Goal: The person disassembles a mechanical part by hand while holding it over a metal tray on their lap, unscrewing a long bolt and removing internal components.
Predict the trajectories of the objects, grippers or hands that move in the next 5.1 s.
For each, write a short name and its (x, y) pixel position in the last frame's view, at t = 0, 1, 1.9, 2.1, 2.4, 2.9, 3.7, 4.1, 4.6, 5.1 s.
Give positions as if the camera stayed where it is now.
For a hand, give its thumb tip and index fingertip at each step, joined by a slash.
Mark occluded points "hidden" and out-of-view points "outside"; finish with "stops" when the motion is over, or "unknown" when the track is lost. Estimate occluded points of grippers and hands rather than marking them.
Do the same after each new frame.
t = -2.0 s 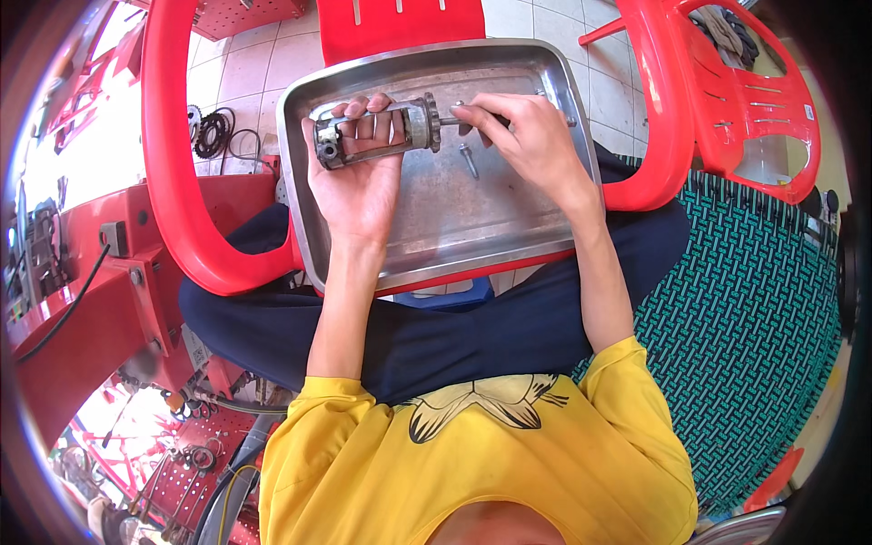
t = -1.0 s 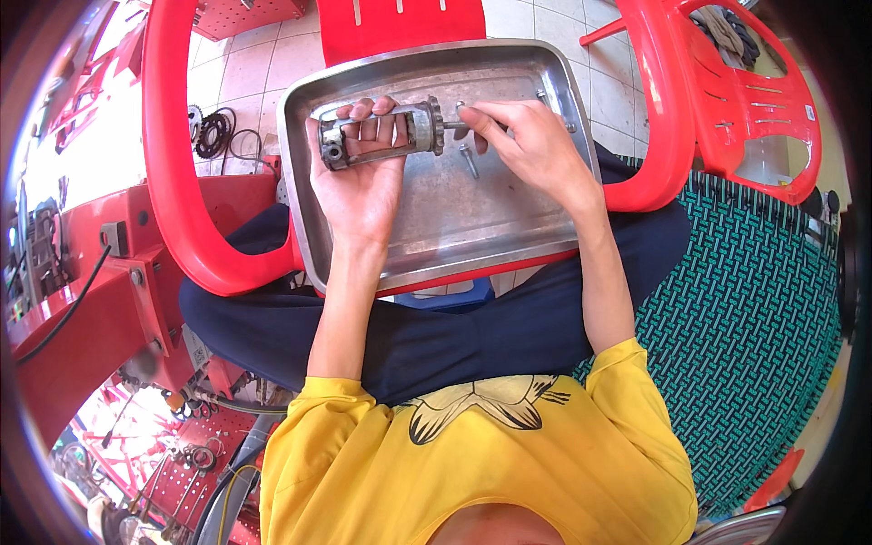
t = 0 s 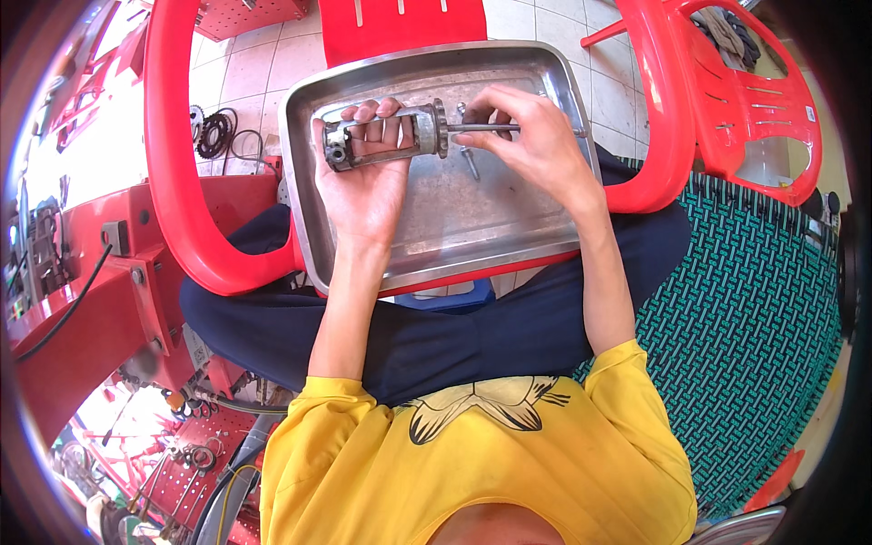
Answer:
cylindrical metal housing with sprocket: (384, 136) (387, 135) (381, 133) (383, 134) (380, 135) (372, 133) (417, 141) (412, 167) (396, 158) (401, 160)
long steel bolt: (511, 128) (515, 127) (512, 116) (514, 120) (506, 124) (515, 117) (499, 134) (459, 166) (450, 174) (418, 209)
left hand: (314, 122)/(342, 117) (318, 121)/(343, 118) (312, 121)/(337, 116) (313, 122)/(338, 117) (310, 123)/(337, 115) (302, 124)/(326, 120) (418, 108)/(411, 101) (436, 132)/(396, 122) (412, 118)/(373, 118) (406, 121)/(379, 124)
right hand: (463, 130)/(473, 119) (466, 126)/(475, 122) (466, 125)/(476, 112) (463, 128)/(475, 112) (461, 128)/(470, 121) (474, 115)/(493, 99) (488, 90)/(494, 67) (445, 122)/(451, 96) (435, 132)/(437, 106) (435, 148)/(436, 122)

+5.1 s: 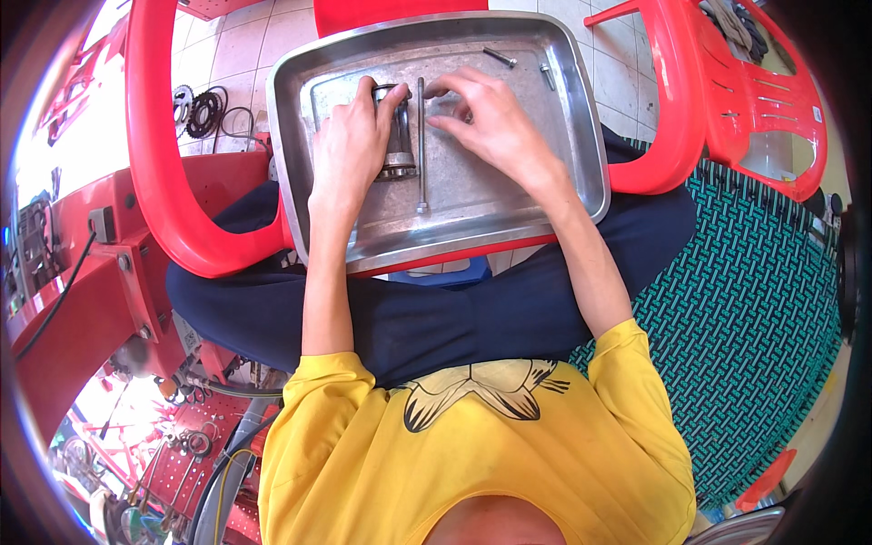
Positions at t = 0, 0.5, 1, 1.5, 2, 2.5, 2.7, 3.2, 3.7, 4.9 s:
cylindrical metal housing with sprocket: (396, 134) (382, 102) stops
short silver bolt: (463, 79) (463, 79) (455, 73) (461, 84) (463, 81) (469, 97) (473, 101) (467, 101) (473, 109) (479, 124)
small hex nut: hidden hidden hidden (455, 95) (457, 101) (459, 107) (461, 108) (463, 105) (464, 110) (473, 121)
left hand: (403, 93)/(374, 97) (406, 81)/(365, 64) (434, 107)/(439, 76) (441, 108)/(439, 94) (445, 106)/(438, 98) (448, 104)/(443, 138) (444, 100)/(444, 140) (449, 107)/(442, 134) (450, 109)/(442, 131) (463, 120)/(446, 133)
right hand: (434, 120)/(434, 93) (458, 89)/(479, 69) (467, 95)/(479, 85) (469, 99)/(471, 72) (454, 97)/(459, 97) (476, 114)/(478, 97) (471, 116)/(474, 97) (468, 95)/(473, 87) (478, 78)/(473, 69) (478, 77)/(469, 66)

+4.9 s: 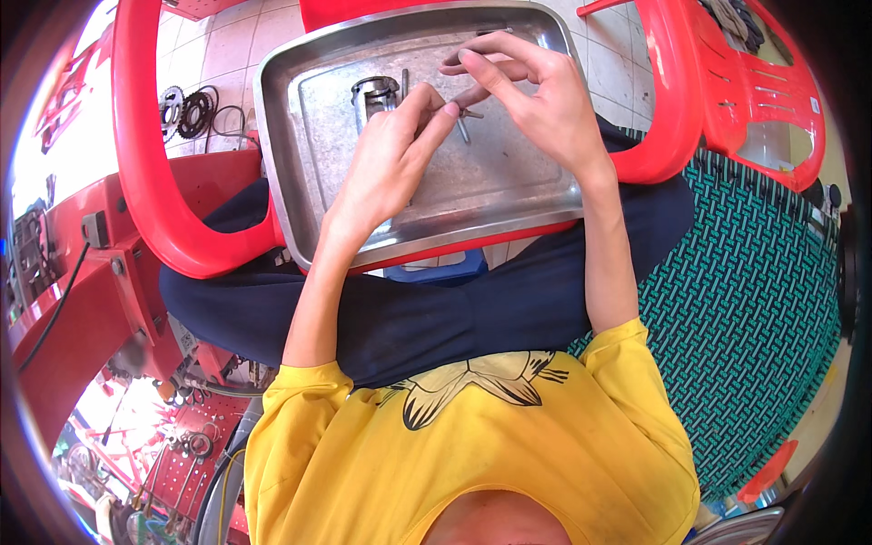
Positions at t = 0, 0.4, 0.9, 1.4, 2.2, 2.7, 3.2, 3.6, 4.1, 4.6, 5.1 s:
short silver bolt: (467, 113) (464, 110) (460, 112) (458, 107) (450, 99) (447, 102) stops
small hex nut: (463, 112) (459, 110) (456, 111) (457, 106) (454, 99) (455, 104) (456, 97) (458, 97) (457, 95) (461, 94) (458, 101)
left hand: (453, 111)/(436, 124) (447, 108)/(433, 120) (442, 107)/(429, 115) (440, 104)/(427, 115) (431, 97)/(420, 113) (425, 91)/(419, 116) stops
right hand: (468, 66)/(458, 55) (478, 51)/(467, 47) (471, 61)/(461, 62) (474, 54)/(460, 57) stops

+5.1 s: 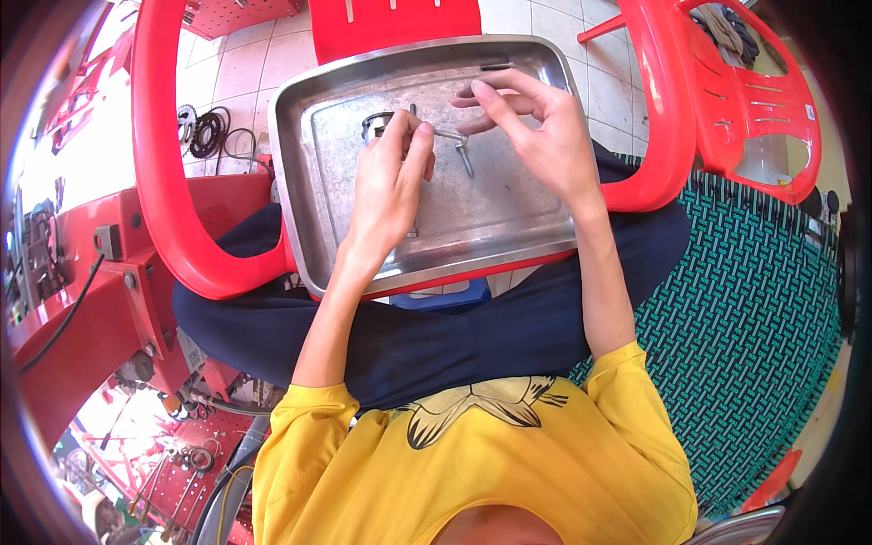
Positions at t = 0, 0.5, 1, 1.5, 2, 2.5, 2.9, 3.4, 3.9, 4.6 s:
short silver bolt: (448, 134) (449, 131) (447, 128) (459, 119) (459, 116) (452, 118) (461, 117) (464, 125) stops
small hex nut: (463, 138) (466, 131) (465, 129) (447, 165) (447, 165) (447, 165) hidden hidden hidden hidden
left hand: (428, 125)/(423, 148) (426, 125)/(422, 147) (426, 124)/(420, 146) (435, 126)/(433, 137) (448, 130)/(443, 136) (440, 126)/(437, 140) stops
right hand: (479, 89)/(473, 90) (483, 87)/(472, 88) (482, 89)/(474, 86) (476, 92)/(472, 95) (454, 126)/(454, 114) (459, 118)/(459, 102) (474, 94)/(464, 86) (482, 85)/(470, 87) stops

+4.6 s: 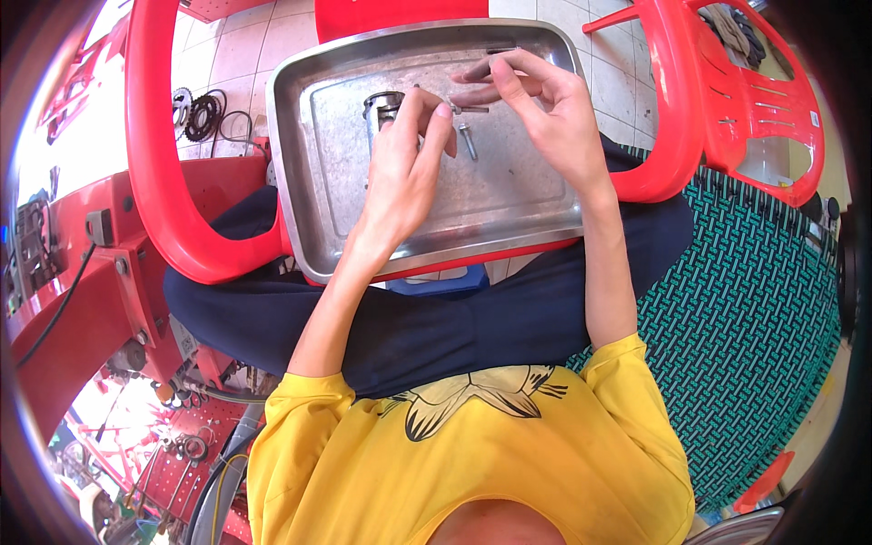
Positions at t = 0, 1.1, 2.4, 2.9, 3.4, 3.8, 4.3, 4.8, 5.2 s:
right hand: (492, 65)/(473, 72) (498, 61)/(479, 67) (490, 65)/(476, 70) (491, 65)/(476, 71) (486, 69)/(475, 70) (489, 68)/(477, 69) (499, 61)/(487, 59) (496, 72)/(484, 67) (491, 74)/(481, 71)

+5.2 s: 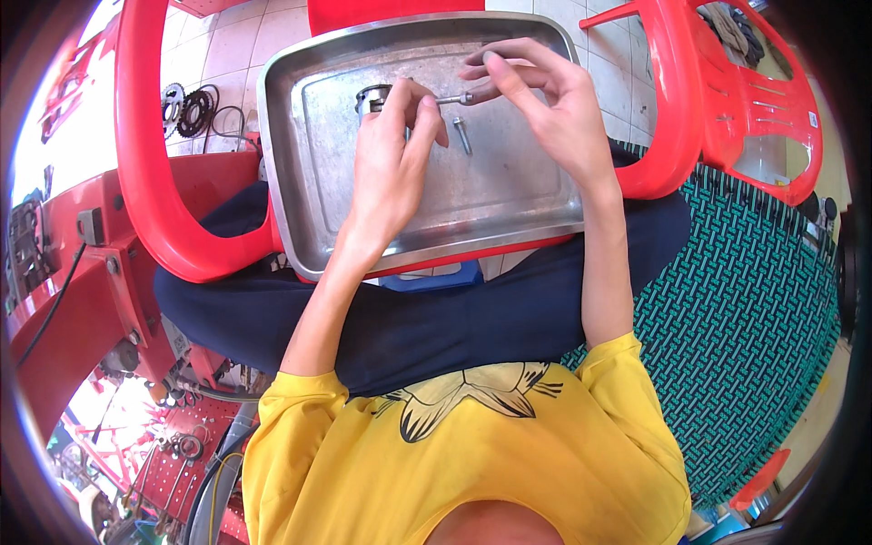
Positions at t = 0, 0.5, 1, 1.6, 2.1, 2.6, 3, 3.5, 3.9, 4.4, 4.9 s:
short silver bolt: (454, 99) (455, 102) (457, 106) (459, 109) (459, 112) (441, 110) (451, 104) (454, 134) stops
small hex nut: (466, 98) (471, 102) (474, 106) (476, 107) (477, 112) (464, 81) (454, 57) stops
short silver bolt: hidden hidden hidden hidden hidden hidden hidden (546, 76) (538, 75) (531, 75) (470, 77)
left hand: (433, 102)/(434, 113) (433, 104)/(430, 112) (438, 106)/(432, 114) (440, 105)/(433, 114) (441, 110)/(434, 117) (440, 108)/(430, 114) (444, 111)/(433, 114) (445, 150)/(437, 133) (435, 125)/(421, 101) (409, 99)/(389, 78) (431, 106)/(430, 78)
right hand: (487, 66)/(477, 63) (503, 55)/(491, 51) (500, 57)/(485, 58) (500, 52)/(488, 51) (509, 69)/(492, 55) (504, 63)/(493, 53) (509, 58)/(506, 46) (562, 37)/(565, 30) (543, 72)/(555, 46) (530, 87)/(537, 66) (471, 83)/(478, 44)

